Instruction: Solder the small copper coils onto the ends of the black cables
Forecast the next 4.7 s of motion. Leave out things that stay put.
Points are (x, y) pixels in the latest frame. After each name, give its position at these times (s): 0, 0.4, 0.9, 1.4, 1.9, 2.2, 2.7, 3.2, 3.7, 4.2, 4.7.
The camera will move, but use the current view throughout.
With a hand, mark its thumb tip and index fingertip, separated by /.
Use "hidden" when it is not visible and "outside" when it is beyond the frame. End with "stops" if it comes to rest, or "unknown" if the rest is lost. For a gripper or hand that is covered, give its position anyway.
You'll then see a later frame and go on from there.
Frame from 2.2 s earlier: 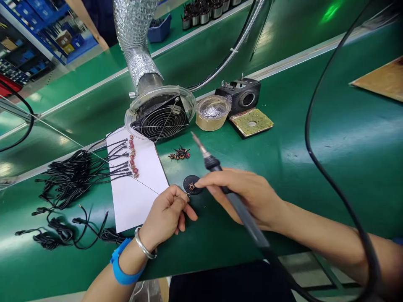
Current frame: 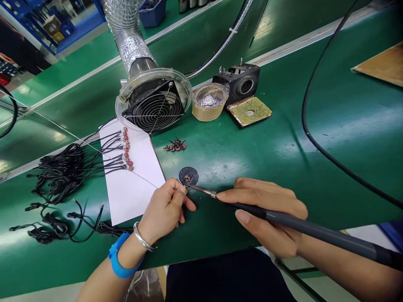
soldering iron with grey and black handle: (283, 219) (285, 218) (254, 196) (207, 183) (205, 192) (209, 192) (206, 197) (276, 185) (285, 179) (283, 179) (287, 184)
thin silver solder wire: (138, 174) (138, 175) (137, 174) (136, 167) (137, 168) (137, 164) (136, 167) (136, 170) (138, 172) stops
left hand: (186, 187)/(184, 197) (186, 187)/(185, 197) (185, 187)/(184, 196) (180, 185)/(179, 194) (182, 188)/(184, 196) (181, 184)/(182, 195) (183, 186)/(184, 196) (184, 177)/(181, 187) stops
right hand: (240, 210)/(218, 199) (241, 209)/(220, 197) (215, 180)/(204, 177) (189, 180)/(180, 179) (189, 187)/(178, 188) (193, 184)/(183, 184) (193, 191)/(182, 190) (227, 171)/(213, 154) (233, 176)/(223, 171) (231, 177)/(221, 172) (236, 181)/(224, 175)

